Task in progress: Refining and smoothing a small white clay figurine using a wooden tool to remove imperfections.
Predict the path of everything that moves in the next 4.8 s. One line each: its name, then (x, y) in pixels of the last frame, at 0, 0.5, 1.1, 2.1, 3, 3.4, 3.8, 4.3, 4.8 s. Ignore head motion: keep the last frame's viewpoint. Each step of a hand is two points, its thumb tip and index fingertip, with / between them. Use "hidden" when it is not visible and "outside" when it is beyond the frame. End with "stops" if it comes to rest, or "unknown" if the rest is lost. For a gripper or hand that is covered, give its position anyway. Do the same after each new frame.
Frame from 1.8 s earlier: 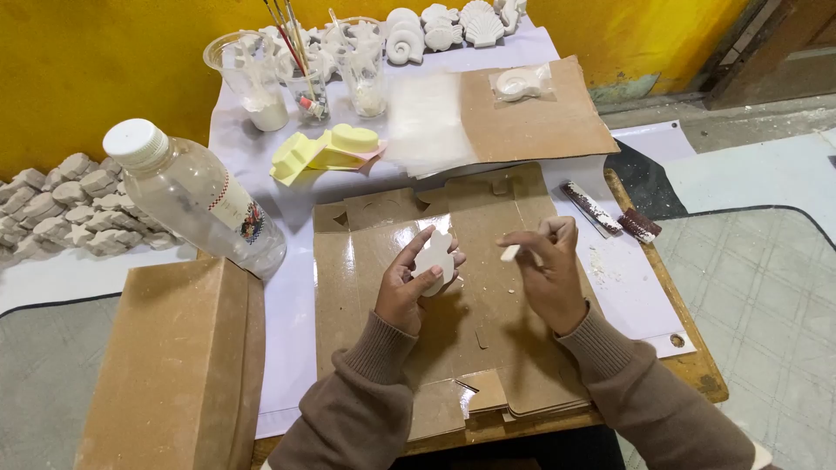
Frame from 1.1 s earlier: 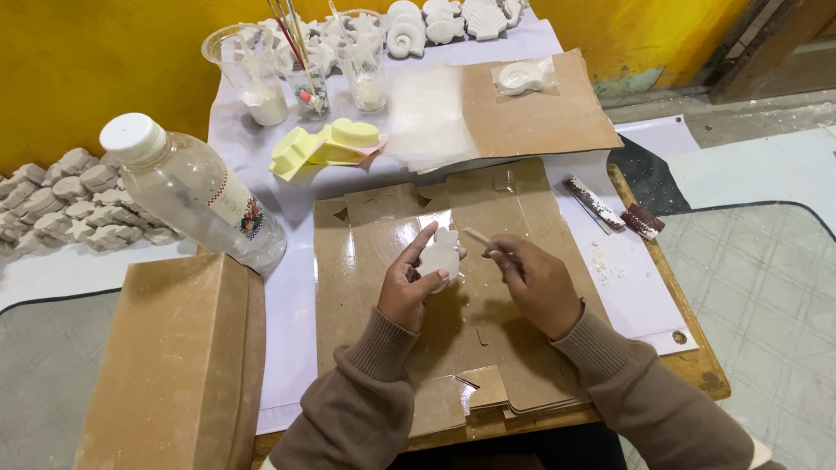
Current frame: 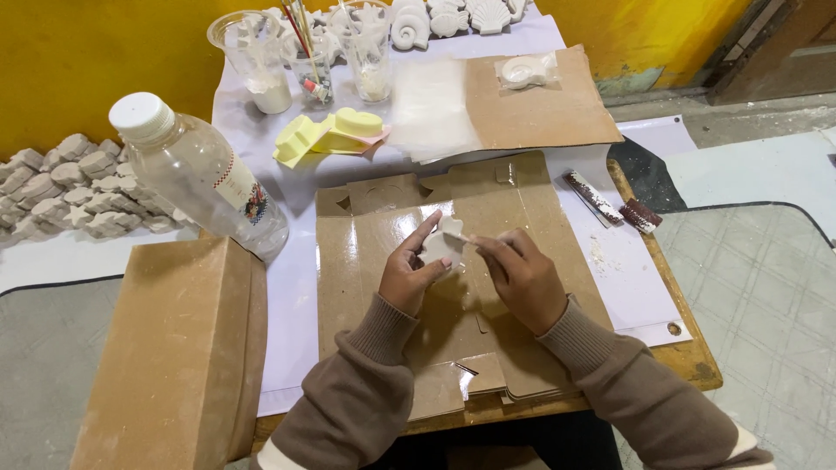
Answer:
white clay fish figurine: (443, 245) (434, 237) (436, 238) (433, 240) (437, 242) (436, 243) (436, 242) (460, 268) (467, 256)
small flat wooden stick: (462, 238) (452, 254) (451, 248) (447, 258) (446, 256) (451, 246) (480, 234) (493, 232) (503, 222)
left hand: (450, 265)/(433, 215) (440, 264)/(420, 213) (423, 256)/(426, 209) (418, 256)/(424, 209) (421, 257)/(428, 211) (421, 258)/(428, 213) (435, 254)/(430, 211) (464, 280)/(449, 228) (478, 280)/(456, 233)
right hand: (484, 250)/(477, 242) (470, 262)/(466, 257) (469, 258)/(466, 252) (463, 269)/(459, 263) (466, 266)/(458, 261) (470, 258)/(463, 253) (489, 246)/(488, 238) (474, 245)/(471, 236) (483, 236)/(487, 251)

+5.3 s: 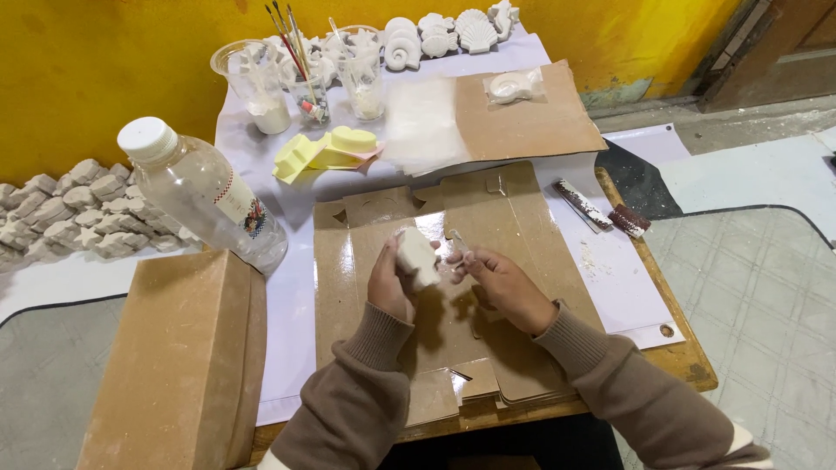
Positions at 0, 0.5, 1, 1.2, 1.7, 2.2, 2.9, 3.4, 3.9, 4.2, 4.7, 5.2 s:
white clay fish figurine: (417, 257) (421, 273) (420, 275) (426, 277) (428, 278) (423, 276) (427, 277) (429, 280) (421, 274) stops
small flat wooden stick: (461, 245) (444, 266) (441, 268) (448, 259) (452, 255) (449, 263) (447, 259) (450, 257) (443, 265) (435, 274) (434, 274) (442, 265)
left hand: (383, 245)/(404, 236) (401, 248)/(434, 247) (403, 247)/(436, 243) (406, 249)/(439, 246) (408, 250)/(443, 246) (405, 249)/(438, 241) (406, 248)/(437, 243) (405, 249)/(438, 244) (403, 249)/(436, 242) stops
right hand: (468, 251)/(450, 264) (462, 272)/(458, 263) (460, 273)/(456, 265) (466, 265)/(462, 258) (471, 261)/(467, 255) (467, 267)/(462, 261) (470, 262)/(460, 257) (471, 260)/(463, 254) (466, 267)/(455, 261) (456, 277)/(445, 270) (452, 282)/(444, 275) (461, 273)/(455, 264)

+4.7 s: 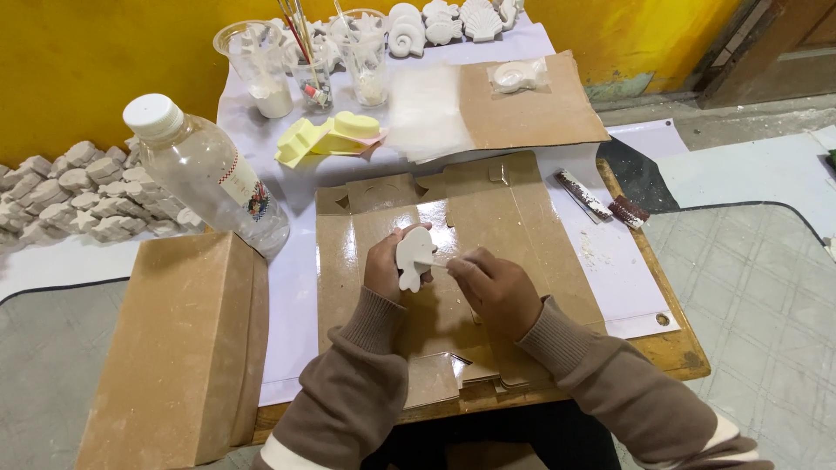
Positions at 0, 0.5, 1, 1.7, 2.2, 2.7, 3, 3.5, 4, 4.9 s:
white clay fish figurine: (414, 257) (419, 259) (414, 257) (407, 253) (407, 252) (408, 254) (414, 257) (421, 262) (428, 268) (444, 276)
small flat wooden stick: (435, 262) (443, 254) (435, 259) (422, 281) (421, 284) (429, 275) (435, 267) (443, 257) (447, 250) (472, 238)
left hand: (398, 235)/(430, 228) (399, 238)/(431, 231) (392, 235)/(421, 231) (385, 233)/(410, 225) (383, 236)/(407, 226) (390, 238)/(417, 228) (397, 238)/(426, 228) (401, 240)/(432, 232) (407, 240)/(437, 234) (417, 238)/(436, 235)
right hand: (453, 270)/(444, 263) (461, 262)/(456, 252) (454, 269)/(449, 259) (441, 288)/(437, 280) (441, 290)/(437, 282) (445, 282)/(442, 272) (452, 272)/(449, 265) (462, 261)/(460, 258) (468, 252)/(461, 247) (454, 258)/(449, 247)

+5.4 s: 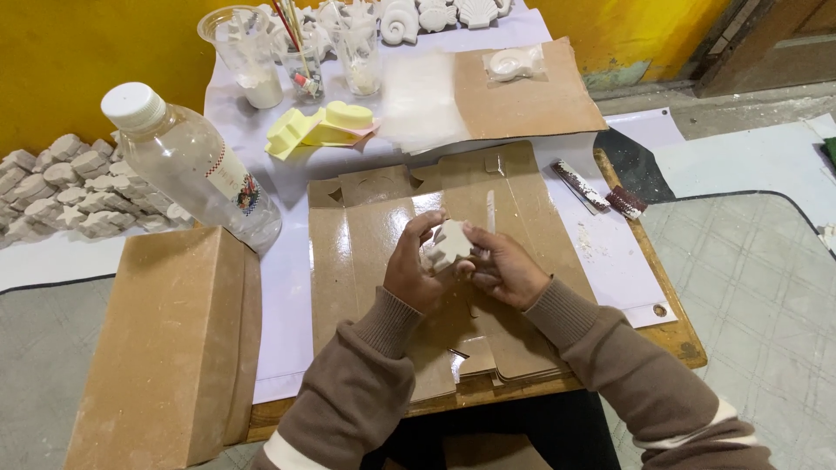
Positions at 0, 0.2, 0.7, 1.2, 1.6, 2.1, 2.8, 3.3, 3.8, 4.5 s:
white clay fish figurine: (448, 244) (441, 242) (405, 236) (408, 242) (406, 244) (406, 244) (412, 249) (409, 247) (414, 249) (418, 252)
small flat wooden stick: (491, 213) (488, 214) (446, 237) (431, 250) (423, 263) (427, 257) (435, 242) (424, 258) (430, 248) (426, 255)
left hand: (476, 266)/(439, 215) (469, 258)/(432, 224) (381, 220)/(416, 207) (380, 225)/(395, 211) (382, 228)/(395, 214) (384, 229)/(399, 213) (396, 228)/(420, 215) stops
right hand: (462, 223)/(465, 243) (460, 226)/(463, 242) (462, 247)/(459, 239) (450, 261)/(442, 253) (440, 273)/(436, 267) (447, 267)/(442, 262) (454, 250)/(450, 245) (446, 265)/(438, 259) (449, 259)/(439, 253) (444, 265)/(437, 260)

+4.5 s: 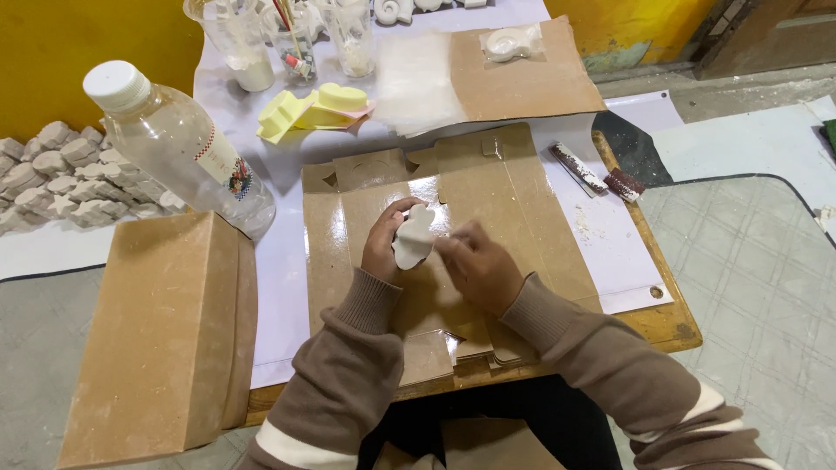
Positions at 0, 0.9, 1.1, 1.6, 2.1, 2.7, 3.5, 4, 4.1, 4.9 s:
white clay fish figurine: (414, 238) (413, 237) (411, 237) (407, 234) (408, 237) (412, 240) (412, 238) (414, 239) (418, 240) (432, 219)
small flat wooden stick: (422, 240) (420, 237) (417, 244) (420, 246) (416, 250) (423, 236) (426, 235) (460, 197) (458, 199) (474, 193)
left hand: (396, 217)/(416, 202) (395, 217)/(412, 206) (392, 217)/(408, 206) (389, 215)/(406, 202) (390, 216)/(409, 202) (394, 219)/(416, 203) (396, 220)/(420, 203) (398, 221)/(425, 200) (403, 221)/(423, 199) (451, 242)/(421, 198)
right hand: (441, 250)/(433, 245) (439, 252)/(431, 245) (439, 253)/(433, 247) (441, 253)/(434, 250) (440, 257)/(431, 253) (443, 247)/(438, 243) (450, 248)/(443, 244) (477, 212)/(474, 205) (473, 208)/(468, 202) (462, 201)/(453, 223)

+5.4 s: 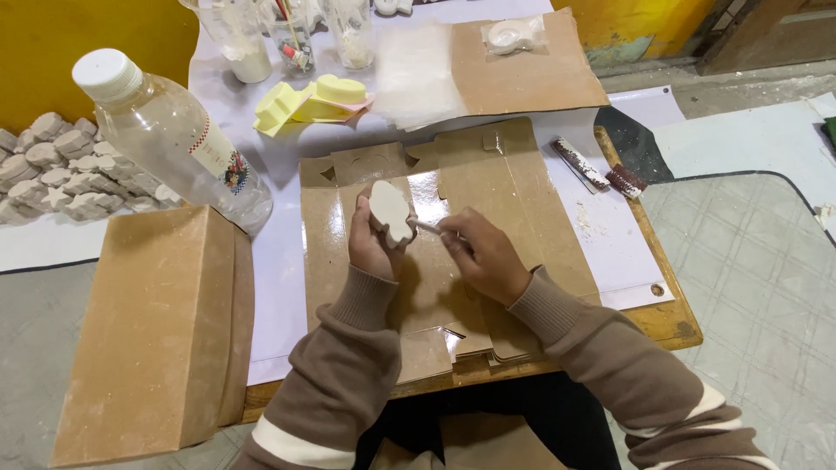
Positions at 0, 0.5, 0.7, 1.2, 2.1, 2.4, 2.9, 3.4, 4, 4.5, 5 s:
white clay fish figurine: (391, 213) (391, 221) (391, 219) (391, 217) (399, 222) (402, 224) (405, 226) (415, 231) (411, 231) (417, 234) (419, 235)
small flat wooden stick: (427, 227) (412, 244) (411, 241) (413, 237) (423, 226) (424, 224) (423, 230) (433, 216) (428, 221) (434, 209) (433, 217)
left hand: (359, 199)/(378, 185) (367, 207)/(383, 193) (365, 207)/(384, 192) (364, 206)/(382, 192) (377, 208)/(391, 192) (380, 207)/(397, 196) (384, 204)/(408, 192) (395, 207)/(422, 200) (393, 207)/(421, 198) (399, 211)/(424, 204) (399, 211)/(427, 204)
right hand: (445, 238)/(438, 230) (435, 252)/(424, 242) (434, 251)/(422, 241) (434, 250)/(425, 239) (443, 240)/(436, 232) (444, 237)/(437, 230) (448, 240)/(437, 235) (453, 227)/(449, 223) (446, 237)/(439, 231) (452, 225)/(449, 220) (448, 230)/(446, 219)

